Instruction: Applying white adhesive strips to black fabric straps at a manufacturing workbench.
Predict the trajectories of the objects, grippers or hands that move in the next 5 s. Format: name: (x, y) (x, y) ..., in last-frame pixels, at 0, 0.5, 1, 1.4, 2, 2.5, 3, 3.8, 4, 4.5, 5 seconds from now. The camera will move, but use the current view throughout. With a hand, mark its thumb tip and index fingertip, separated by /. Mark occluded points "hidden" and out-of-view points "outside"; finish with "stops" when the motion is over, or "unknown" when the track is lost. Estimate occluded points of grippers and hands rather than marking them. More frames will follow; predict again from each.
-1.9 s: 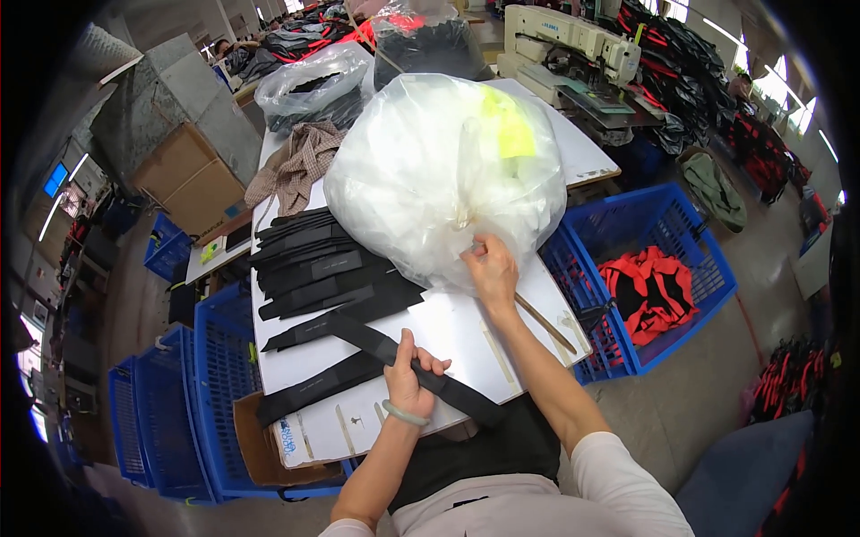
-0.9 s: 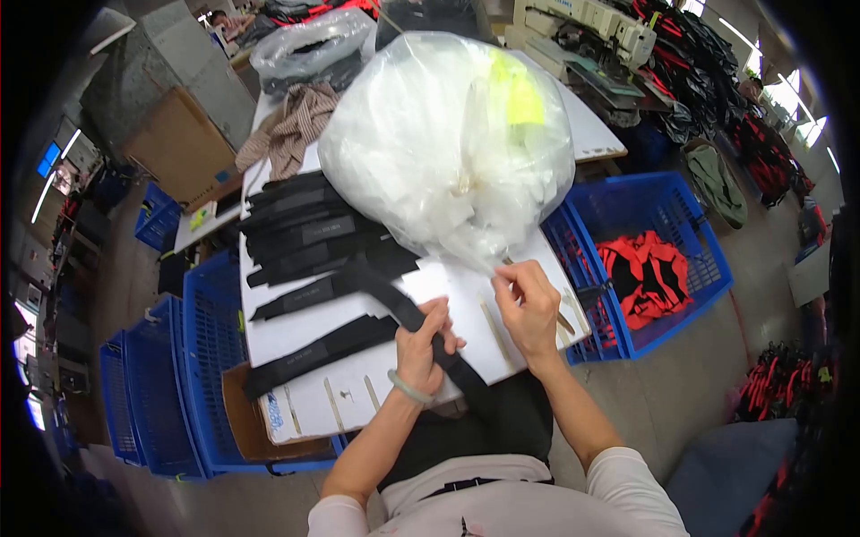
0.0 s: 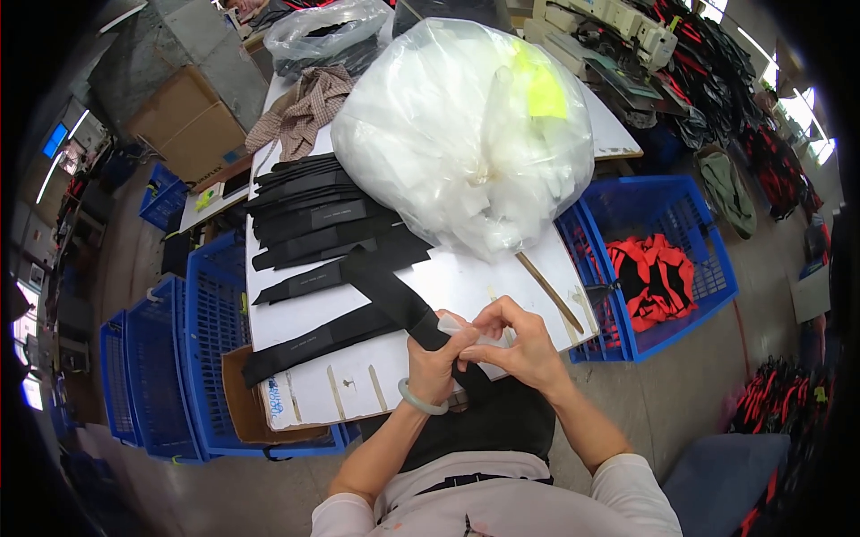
black fabric strap: (430, 329) (400, 330) (395, 335) (401, 334) (386, 334) (389, 340) (396, 340) (390, 339) (396, 339) (429, 369) (415, 346)
white adhesive strip: (473, 333) (477, 338) (466, 364) (464, 348) (445, 359) (452, 365) (431, 359) hidden hidden hidden hidden
left hand: (473, 331)/(467, 330) (402, 299)/(417, 322) (357, 290)/(382, 312) (453, 344)/(450, 337) (346, 291)/(378, 311) (348, 306)/(387, 322) (346, 295)/(379, 315) (351, 302)/(385, 315) (373, 307)/(396, 333) (455, 371)/(451, 373) (388, 323)/(438, 300)
right hand: (466, 354)/(477, 328) (464, 349)/(474, 342) (458, 377)/(470, 359) (455, 361)/(471, 346) (443, 369)/(457, 358) (440, 374)/(463, 360) (445, 371)/(449, 364) (426, 392)/(420, 360) (434, 393)/(429, 364) (459, 394)/(463, 391) (485, 363)/(486, 352)

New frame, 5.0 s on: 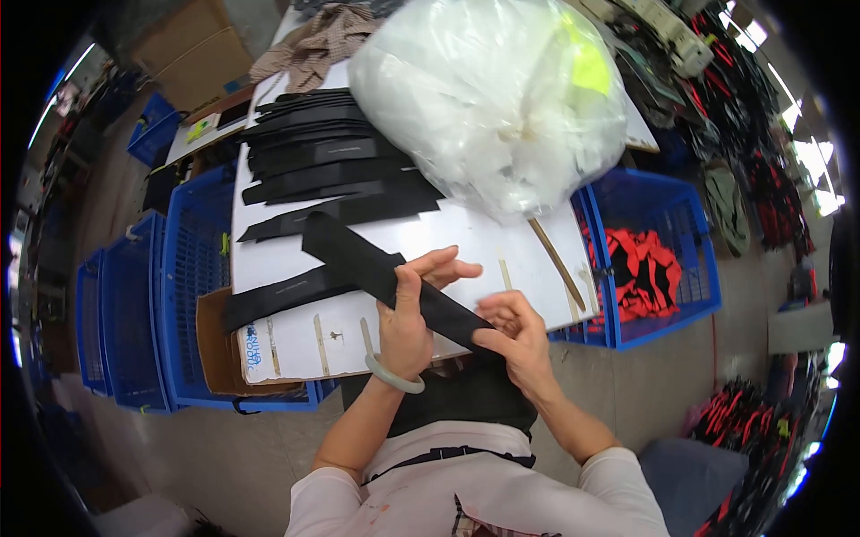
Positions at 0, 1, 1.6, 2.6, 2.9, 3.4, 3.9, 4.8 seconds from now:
black fabric strap: (419, 298) (468, 318) (463, 321) (467, 324) (474, 321) stops
left hand: (397, 268)/(451, 250) (475, 361)/(501, 317) (481, 359)/(499, 317) (486, 351)/(504, 320) (497, 348)/(509, 318) stops
right hand: (490, 325)/(492, 313) (523, 339)/(527, 317) (521, 339)/(527, 316) (531, 335)/(535, 313) (408, 336)/(407, 314) (390, 346)/(395, 334) (381, 344)/(388, 335) (389, 314)/(388, 305)

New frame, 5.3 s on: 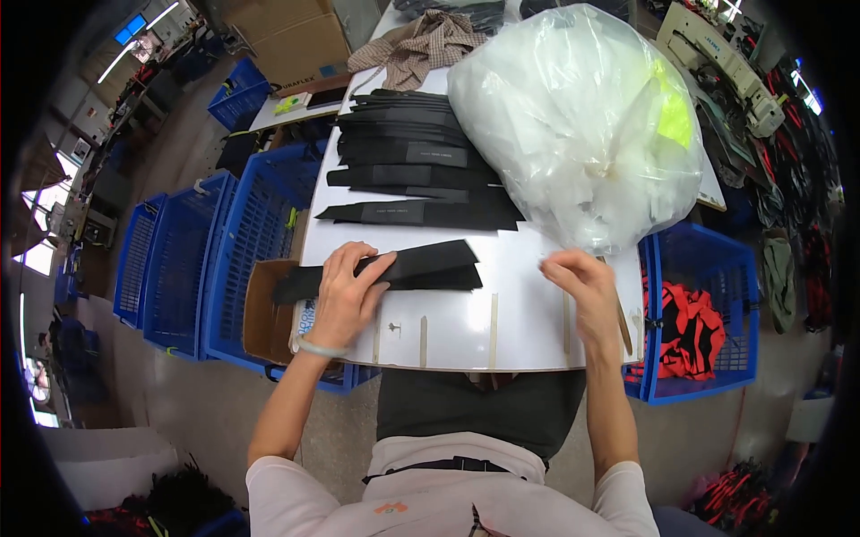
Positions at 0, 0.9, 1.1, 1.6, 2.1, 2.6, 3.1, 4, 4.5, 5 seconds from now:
black fabric strap: (379, 268) (368, 247) stops
black fabric strap: (410, 212) (442, 261) (471, 278) (489, 268) (502, 273) (483, 296) (506, 287) (512, 328) (520, 339) (526, 346)
white adhesive strip: hidden hidden hidden hidden hidden hidden (558, 268) (549, 348) (551, 366) (549, 373)
left hand: (383, 289)/(393, 259) (428, 244)/(444, 220) (470, 254)/(485, 247) (487, 224)/(505, 250) (518, 243)/(523, 251) (497, 253)/(496, 275) (548, 290)/(544, 274) (544, 351)/(532, 352) (547, 365)/(538, 365) (546, 376)/(537, 376)
right hand: (550, 270)/(547, 265) (493, 284)/(493, 287) (508, 312)/(514, 311) (517, 307)/(522, 302) (509, 316)/(527, 287) (571, 196)/(581, 195) (583, 292)/(583, 286) (605, 285)/(598, 300) (588, 316)/(585, 334) (552, 347)/(555, 347)

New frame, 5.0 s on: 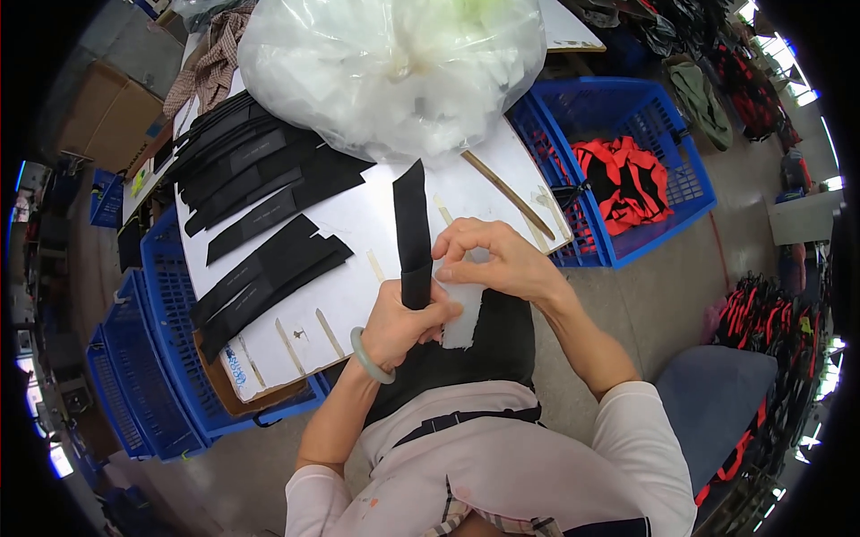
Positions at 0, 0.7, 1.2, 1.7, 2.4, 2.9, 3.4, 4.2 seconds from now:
black fabric strap: (417, 293) (393, 277) (395, 277) (397, 285) (376, 280) (361, 282) (350, 279) (339, 284)
white adhesive strip: (460, 306) (446, 282) (452, 267) (455, 244) (439, 268) (422, 301) (398, 298) (374, 298)
left hand: (458, 310)/(449, 315) (439, 276)/(432, 282) (439, 266)/(436, 270) (446, 277)/(442, 271) (346, 230)/(377, 255) (308, 239)/(348, 263) (290, 246)/(333, 266) (281, 250)/(325, 267)
right hand: (446, 279)/(453, 275) (467, 302)/(469, 307) (476, 273)/(478, 272) (468, 256)/(474, 253) (441, 285)/(448, 266) (420, 308)/(433, 297) (413, 312)/(419, 301) (385, 311)/(389, 301)

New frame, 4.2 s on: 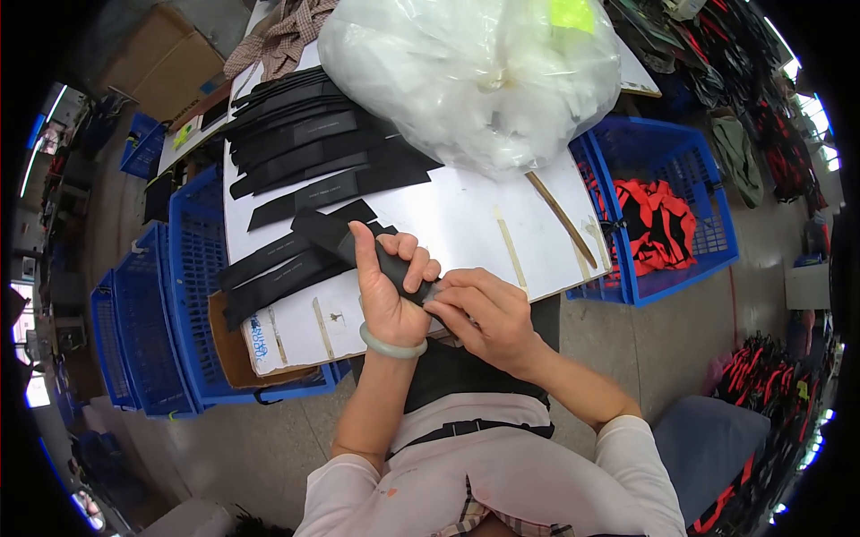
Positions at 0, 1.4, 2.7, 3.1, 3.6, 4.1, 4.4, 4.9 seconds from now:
black fabric strap: (399, 273) (404, 268) (478, 285) (478, 287) (481, 285) stops
left hand: (343, 229)/(386, 254) (391, 239)/(417, 272) (479, 328)/(492, 279) (490, 326)/(504, 277) (494, 317)/(505, 276) (502, 311)/(516, 279) (507, 311)/(514, 279) (512, 310)/(518, 274)
right hand: (441, 307)/(448, 298) (442, 315)/(444, 302) (533, 302)/(530, 277) (535, 304)/(534, 280) (540, 302)/(533, 282) (547, 299)/(537, 281) (548, 300)/(537, 281) (422, 309)/(418, 295)

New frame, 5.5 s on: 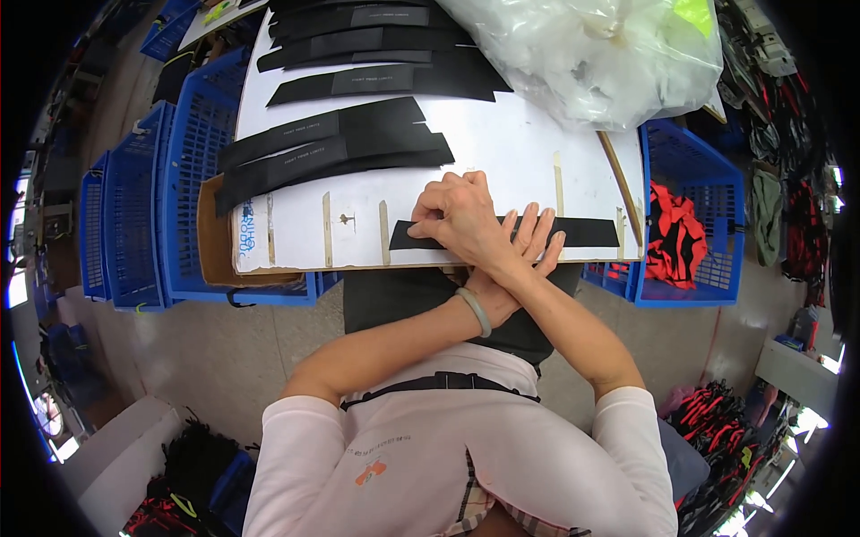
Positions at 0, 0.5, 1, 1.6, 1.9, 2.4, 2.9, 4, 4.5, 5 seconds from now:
black fabric strap: (505, 234) (502, 230) (463, 249) (338, 153) (318, 154) stops
black fabric strap: (383, 79) (383, 79) (383, 79) (385, 73) (374, 110) (472, 167) (492, 157) (436, 194) (443, 172) (450, 191)
white adhesive strip: hidden hidden hidden hidden hidden hidden hidden hidden (539, 147) (500, 209)
right hand: (414, 232)/(426, 225) (404, 229)/(417, 225) (591, 174)/(583, 174) (412, 87)/(416, 78) (446, 149)/(447, 154) (503, 215)/(508, 221) (525, 193)/(529, 184) (557, 60)/(568, 60) (561, 181)/(571, 177) (523, 242)/(531, 234)

